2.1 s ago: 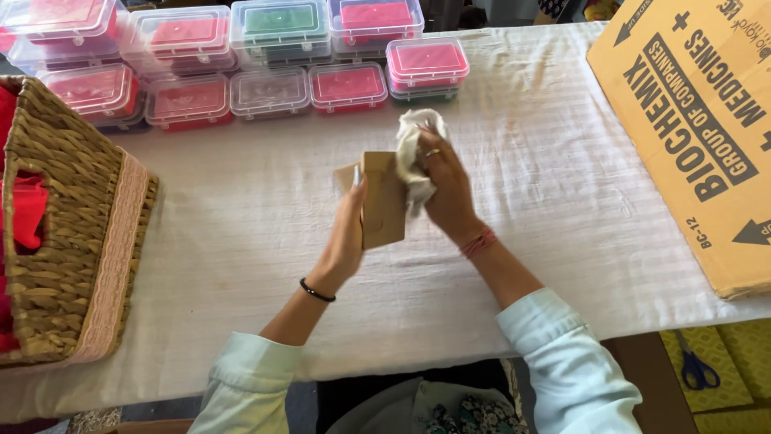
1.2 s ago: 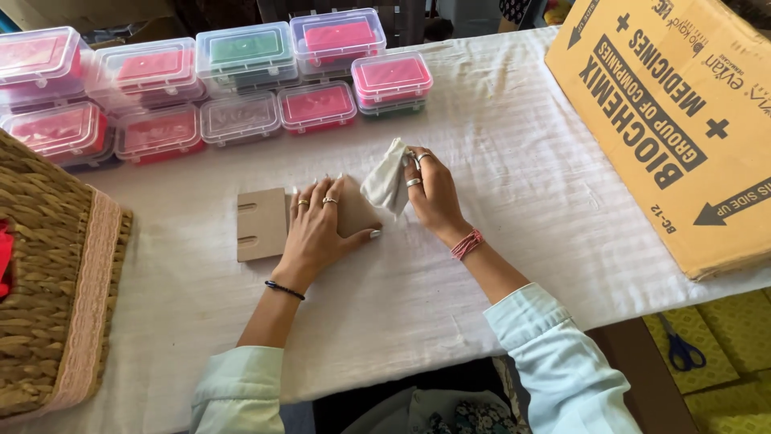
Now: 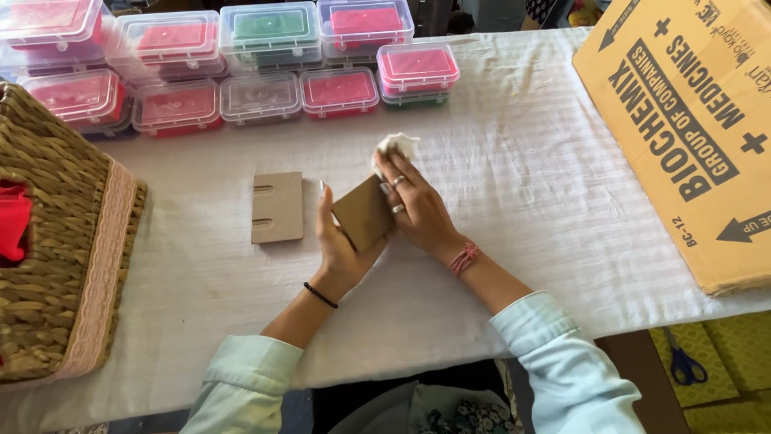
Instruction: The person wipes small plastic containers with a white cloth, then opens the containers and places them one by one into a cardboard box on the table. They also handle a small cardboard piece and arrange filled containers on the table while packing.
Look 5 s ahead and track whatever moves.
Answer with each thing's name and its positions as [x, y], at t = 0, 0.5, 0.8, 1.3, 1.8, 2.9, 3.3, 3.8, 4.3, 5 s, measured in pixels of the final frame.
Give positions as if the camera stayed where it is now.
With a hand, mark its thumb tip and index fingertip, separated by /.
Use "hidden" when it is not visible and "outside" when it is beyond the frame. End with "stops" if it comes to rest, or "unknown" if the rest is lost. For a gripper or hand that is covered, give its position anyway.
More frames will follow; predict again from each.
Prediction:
white cloth: [395, 149] [388, 154] [354, 168] [337, 194] [357, 193] [396, 179] [370, 166] [396, 169] [408, 179] [403, 167]
slotted brown cardboard piece: [366, 211] [364, 217] [366, 206] [366, 187] [341, 194] [355, 208] [351, 214] [368, 217] [366, 188] [377, 187]
left hand: [321, 192]/[376, 184] [323, 191]/[383, 183] [307, 187]/[372, 173] [291, 183]/[362, 167] [287, 181]/[360, 158] [301, 181]/[372, 169] [304, 186]/[366, 179] [343, 196]/[378, 196] [360, 188]/[356, 177] [368, 198]/[365, 182]
right hand: [389, 207]/[367, 166] [380, 216]/[366, 162] [369, 242]/[329, 215] [361, 252]/[341, 222] [359, 235]/[350, 216] [392, 214]/[369, 197] [374, 215]/[351, 182] [379, 198]/[365, 171] [405, 180]/[401, 159] [397, 185]/[392, 153]

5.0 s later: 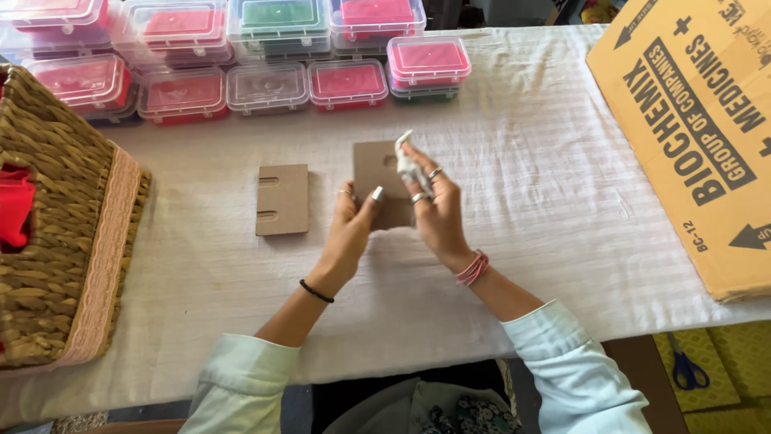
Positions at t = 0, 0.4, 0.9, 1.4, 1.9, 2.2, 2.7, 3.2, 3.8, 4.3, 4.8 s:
white cloth: [410, 163] [384, 194] [358, 186] [389, 170] [360, 184] [369, 182] [334, 207] [352, 190] [424, 164] [407, 186] [360, 195]
slotted brown cardboard piece: [383, 183] [367, 173] [361, 168] [366, 183] [374, 166] [370, 192] [363, 187] [373, 179] [402, 208] [383, 192] [357, 170]
left hand: [373, 194]/[370, 178] [354, 186]/[355, 161] [334, 180]/[373, 167] [342, 182]/[385, 176] [326, 176]/[388, 169] [327, 183]/[387, 174] [307, 186]/[375, 178] [315, 182]/[378, 179] [390, 199]/[400, 192] [366, 187]/[362, 164] [336, 180]/[372, 169]
right hand: [404, 181]/[399, 148] [389, 204]/[385, 165] [389, 222]/[364, 185] [392, 217]/[376, 168] [366, 232]/[342, 201] [371, 224]/[353, 195] [363, 237]/[340, 216] [377, 226]/[352, 204] [422, 163]/[416, 163] [411, 185]/[399, 164] [377, 223]/[361, 187]

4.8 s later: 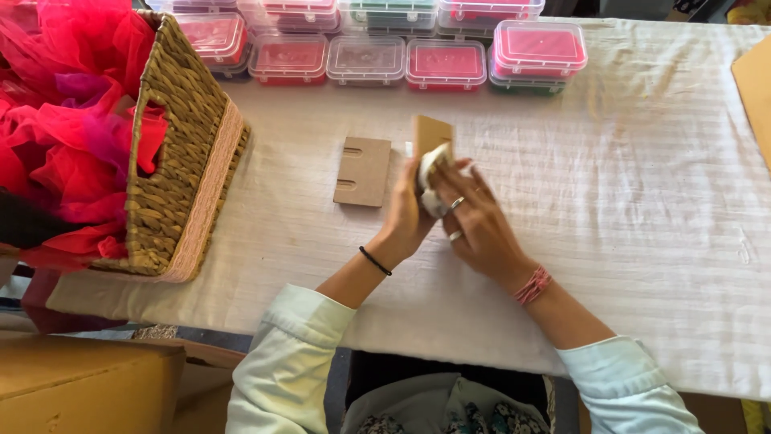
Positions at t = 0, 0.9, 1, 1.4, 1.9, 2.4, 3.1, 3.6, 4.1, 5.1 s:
white cloth: [434, 175] [470, 149] [487, 142] [520, 151] [438, 179] [443, 185] [444, 176] [453, 168] [428, 183] [444, 193]
slotted brown cardboard piece: [432, 151] [448, 213] [459, 217] [481, 207] [431, 152] [441, 158] [433, 170] [431, 192] [440, 165] [419, 154]
left hand: [411, 158]/[447, 151] [428, 171]/[466, 169] [445, 178]/[471, 183] [467, 186]/[496, 206] [409, 150]/[453, 148] [408, 158]/[449, 158] [418, 181]/[426, 149] [414, 175]/[448, 168] [394, 159]/[449, 158] [405, 149]/[403, 137]
right hand: [446, 205]/[436, 167] [441, 214]/[439, 185] [451, 206]/[457, 179] [528, 155]/[517, 155] [448, 211]/[437, 180] [458, 216]/[437, 194] [460, 216]/[452, 159] [442, 200]/[443, 156] [432, 213]/[418, 175] [452, 198]/[442, 186]

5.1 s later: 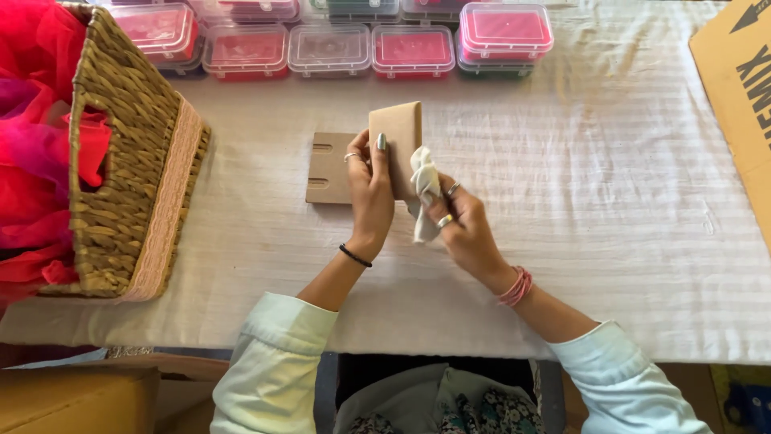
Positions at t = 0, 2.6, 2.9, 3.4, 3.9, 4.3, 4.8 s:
slotted brown cardboard piece: [396, 148] [226, 201] stops
large clear container with red fabric: outside outside outside outside [432, 2] outside outside
small container with pink fabric: [505, 30] [505, 30] [505, 30] [505, 30] [505, 30] [505, 30] [489, 42]
left hand: [382, 144]/[379, 131] [161, 115]/[208, 86] [243, 113]/[279, 118] [261, 11]/outside outside [185, 13]/outside outside

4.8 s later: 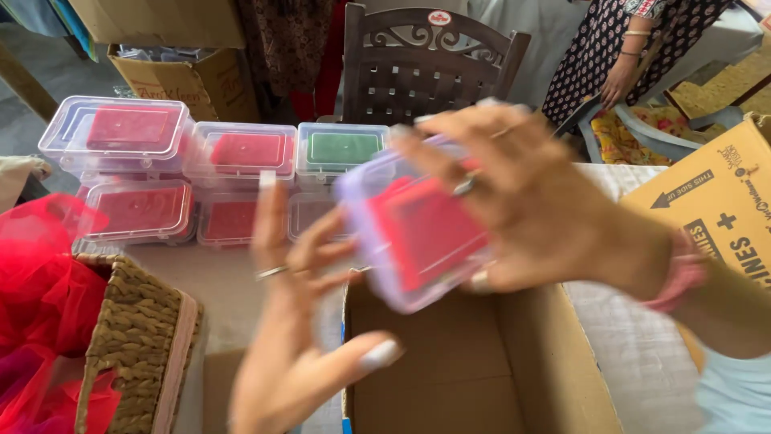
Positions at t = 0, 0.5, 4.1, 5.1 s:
large clear container with red fabric: [422, 223] [149, 179] [218, 179] [187, 189]
small container with pink fabric: [490, 217] [488, 219] [392, 320] [392, 320]
small container with dark green fabric: [480, 242] [480, 242] [475, 314] [473, 308]
small container with mauve fabric: [316, 217] [316, 217] [316, 217] [326, 249]
left hand: [374, 307]/[274, 183] [110, 254]/[90, 213] [133, 315]/[147, 254] [120, 256]/[138, 209]
right hand: [444, 272]/[407, 134] [505, 249]/[489, 186] [508, 359]/[476, 323] [359, 275]/[344, 218]

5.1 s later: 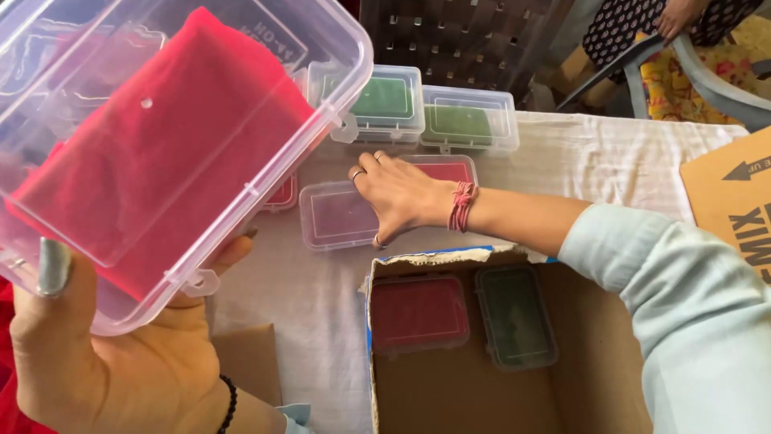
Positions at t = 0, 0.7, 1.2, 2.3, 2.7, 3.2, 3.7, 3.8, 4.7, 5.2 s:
large clear container with red fabric: [169, 151] [217, 170] [231, 185] [450, 420] [426, 430] [438, 412] [421, 402] [425, 405] [401, 386] [430, 412]
small container with mauve fabric: [343, 215] [516, 414] [417, 408] [708, 397] outside [620, 416] [596, 381] [588, 370] [653, 376] [586, 364]
left hand: [72, 260]/[100, 179] [86, 313]/[129, 210] [141, 282]/[166, 211] [444, 417]/[409, 356] [408, 382]/[405, 343] outside/[423, 372] outside/[463, 418] outside/[481, 424] [490, 416]/[488, 361] outside/[452, 410]
right hand: [378, 244]/[363, 177] outside/[520, 349] outside/[423, 374] [737, 383]/[724, 336] outside/[649, 361] outside/[591, 352] [575, 429]/[576, 317] [573, 417]/[573, 307] [598, 404]/[607, 301] [539, 396]/[555, 298]

